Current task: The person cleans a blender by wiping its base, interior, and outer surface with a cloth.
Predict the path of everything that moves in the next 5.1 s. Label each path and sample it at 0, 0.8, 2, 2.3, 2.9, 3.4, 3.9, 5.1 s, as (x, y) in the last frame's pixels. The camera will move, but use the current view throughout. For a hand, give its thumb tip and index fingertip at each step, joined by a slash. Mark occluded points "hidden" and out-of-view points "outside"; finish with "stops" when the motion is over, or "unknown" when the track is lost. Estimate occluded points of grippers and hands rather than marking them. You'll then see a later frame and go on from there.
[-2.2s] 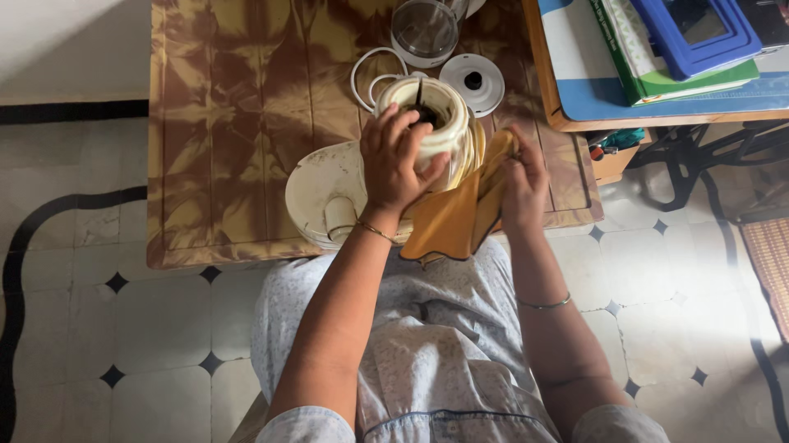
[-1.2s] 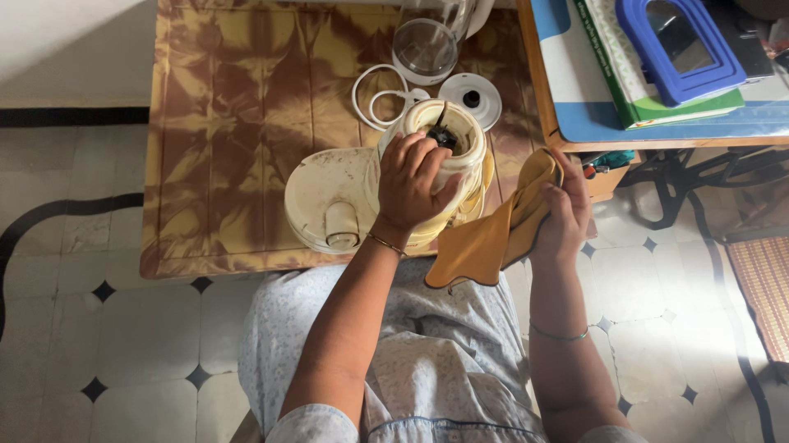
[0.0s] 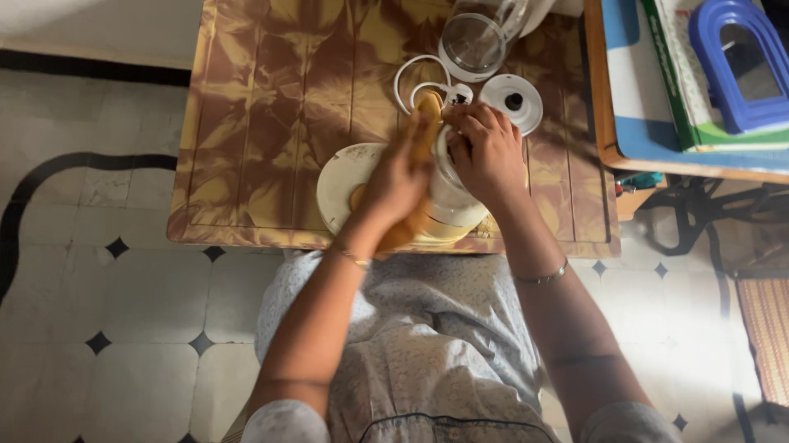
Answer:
orange cleaning cloth: (411, 185) (410, 212) (417, 206) (403, 220) (381, 234) (386, 225) (345, 251) (429, 222)
cream blender base: (425, 187) (425, 177) (428, 172) (426, 170) (417, 171) (422, 173) (428, 177) (433, 182)
left hand: (432, 159)/(424, 109) (420, 177)/(415, 152) (422, 139)/(427, 123) (400, 153)/(401, 148) (400, 189)/(397, 178) (398, 164)/(400, 157) (394, 219)/(393, 221) (413, 168)/(409, 152)

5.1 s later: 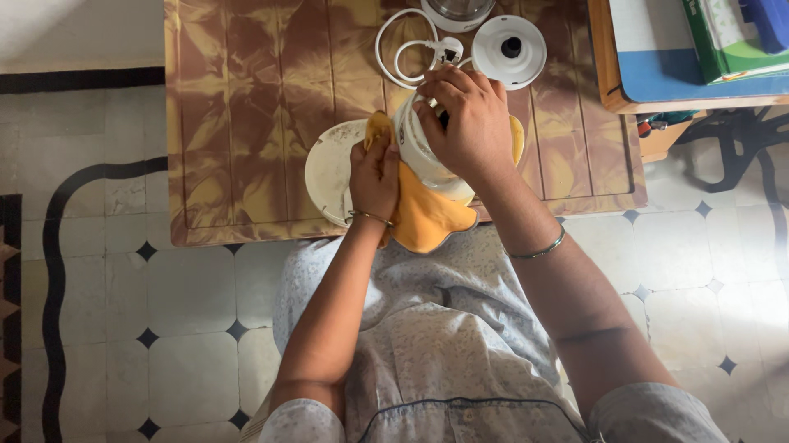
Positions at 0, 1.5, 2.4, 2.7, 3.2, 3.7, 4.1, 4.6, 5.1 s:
orange cleaning cloth: (419, 203) (405, 208) (485, 182) (466, 168) (493, 129) (469, 178) (502, 114) (467, 179) (472, 158)
cream blender base: (409, 165) (404, 166) (406, 167) (403, 150) (400, 150) (397, 152) (393, 150) stops
left hand: (393, 148)/(388, 131) (390, 163)/(390, 147) (460, 120)/(455, 116) (456, 124)/(442, 133) (454, 132)/(444, 140) (455, 131)/(443, 141) (454, 131)/(444, 141) (451, 130)/(440, 139) (449, 129)/(438, 138)
right hand: (420, 105)/(423, 93) (422, 111)/(420, 100) (502, 178)/(530, 134) (468, 149)/(488, 113) (472, 61)/(458, 59) (487, 153)/(496, 120) (460, 46)/(447, 57) (457, 192)/(476, 165) (482, 88)/(479, 72)

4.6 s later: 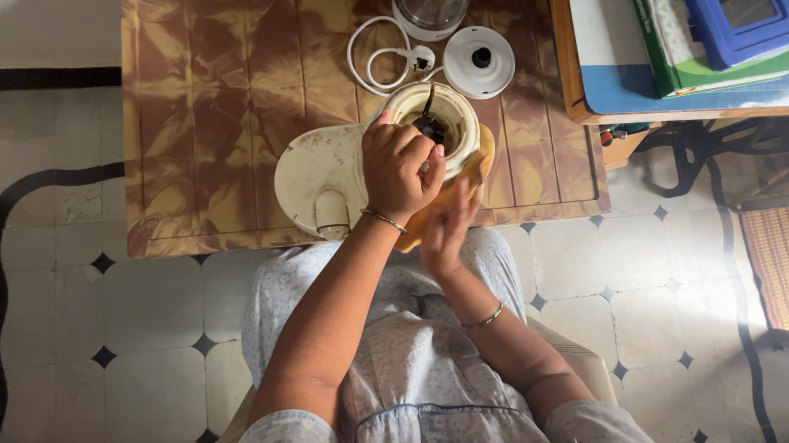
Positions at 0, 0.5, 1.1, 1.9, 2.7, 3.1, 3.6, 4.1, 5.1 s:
orange cleaning cloth: (454, 191) (458, 168) (489, 148) (470, 172) (471, 142) (528, 163) (522, 166) (542, 112) (530, 171)
left hand: (440, 144)/(428, 153) (437, 143)/(426, 151) (437, 142)/(427, 151) (406, 127)/(384, 85) (406, 137)/(394, 102) (415, 141)/(419, 117) (416, 141)/(421, 112) (418, 141)/(423, 124) (417, 139)/(423, 117)
right hand: (444, 203)/(463, 177) (468, 100)/(465, 84) (468, 59)/(440, 57) (481, 90)/(471, 66) (425, 105)/(396, 64) (466, 127)/(446, 113) (467, 121)/(453, 116) (458, 134)/(456, 140) (465, 135)/(458, 141)

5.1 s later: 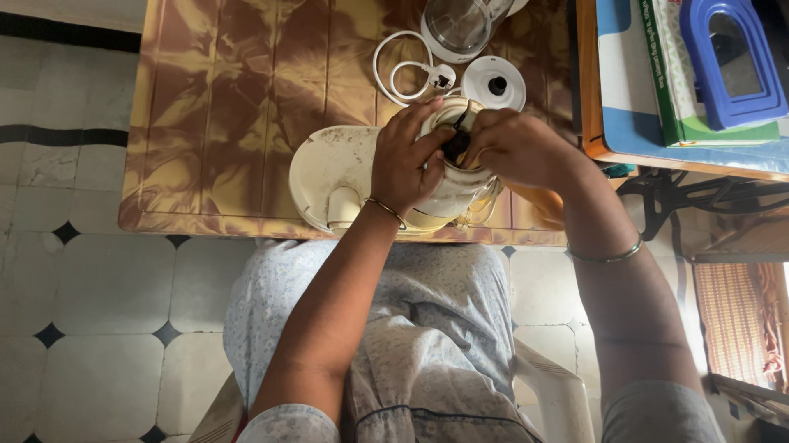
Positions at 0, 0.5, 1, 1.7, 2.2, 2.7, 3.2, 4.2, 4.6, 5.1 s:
orange cleaning cloth: (538, 197) (548, 168) (535, 163) (542, 163) (525, 187) (519, 192) (503, 214) (479, 201) stops
left hand: (441, 151)/(449, 132) (441, 153)/(444, 143) (440, 154)/(449, 136) (439, 153)/(448, 134) (439, 153)/(447, 136) (437, 153)/(448, 129) (435, 152)/(446, 109) (427, 150)/(408, 94) (428, 151)/(414, 97) (420, 149)/(409, 98)
right hand: (484, 155)/(474, 160) (483, 148)/(474, 155) (479, 137)/(472, 141) (475, 138)/(472, 139) (475, 130)/(470, 136) (475, 123)/(483, 126) (489, 165)/(475, 145) (447, 128)/(463, 116) (442, 141)/(458, 132) (434, 131)/(422, 123)

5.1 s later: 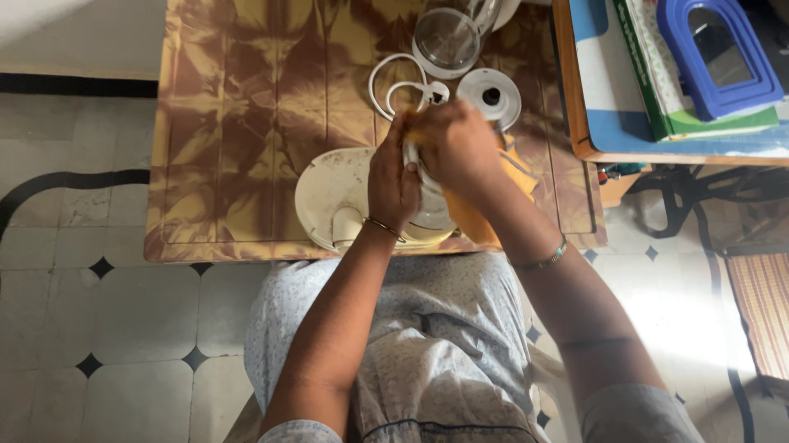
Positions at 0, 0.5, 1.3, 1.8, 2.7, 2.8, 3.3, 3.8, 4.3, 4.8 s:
orange cleaning cloth: (478, 203) (471, 190) (560, 133) (544, 187) (557, 141) (562, 154) (485, 178) (487, 148) (500, 156) (493, 175)
left hand: (411, 158)/(396, 112) (410, 154)/(414, 120) (471, 192)/(429, 153) (471, 190)/(428, 153) (470, 188)/(425, 155) (469, 191)/(422, 151) (467, 196)/(395, 137) stops
right hand: (423, 140)/(411, 134) (469, 143)/(463, 112) (462, 129)/(454, 129) (495, 148)/(472, 158) (483, 163)/(471, 166) (476, 167)/(468, 170) (443, 125)/(435, 105) (429, 140)/(424, 128) (449, 113)/(440, 100) (459, 116)/(447, 97)

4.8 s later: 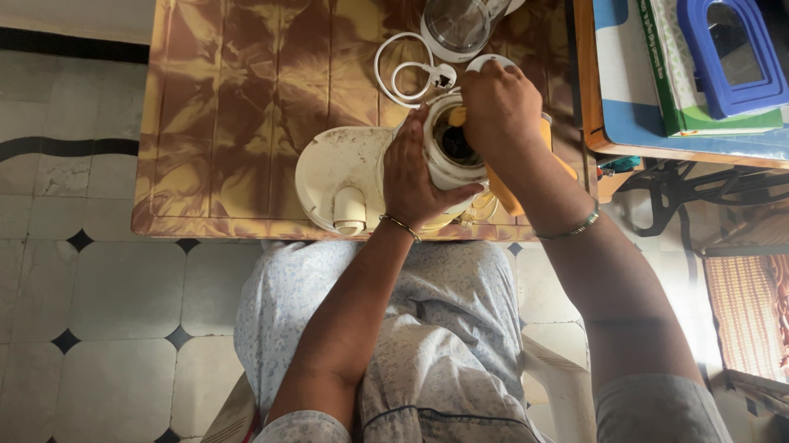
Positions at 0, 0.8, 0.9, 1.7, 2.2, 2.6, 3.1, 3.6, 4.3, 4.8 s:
orange cleaning cloth: (508, 172) (472, 184) (470, 184) (438, 218) (474, 184) (461, 198) (456, 214) (428, 228) (435, 213) (454, 177)
cream blender base: (403, 170) (406, 174) (404, 174) (422, 169) (429, 152) (425, 143) (418, 138) stops
left hand: (483, 189)/(416, 122) (442, 169)/(416, 122) (444, 161)/(417, 116) (465, 182)/(439, 140) (462, 127)/(447, 100) (458, 104)/(450, 75) (457, 101)/(449, 70) (458, 102)/(449, 71) (458, 106)/(448, 77) (452, 102)/(448, 74)
right hand: (479, 110)/(469, 89) (436, 196)/(438, 164) (448, 200)/(443, 172) (430, 211)/(459, 188) (465, 147)/(487, 124) (424, 183)/(451, 157) (491, 160)/(502, 144) (434, 208)/(449, 182) (433, 186)/(448, 164) (482, 94)/(494, 74)

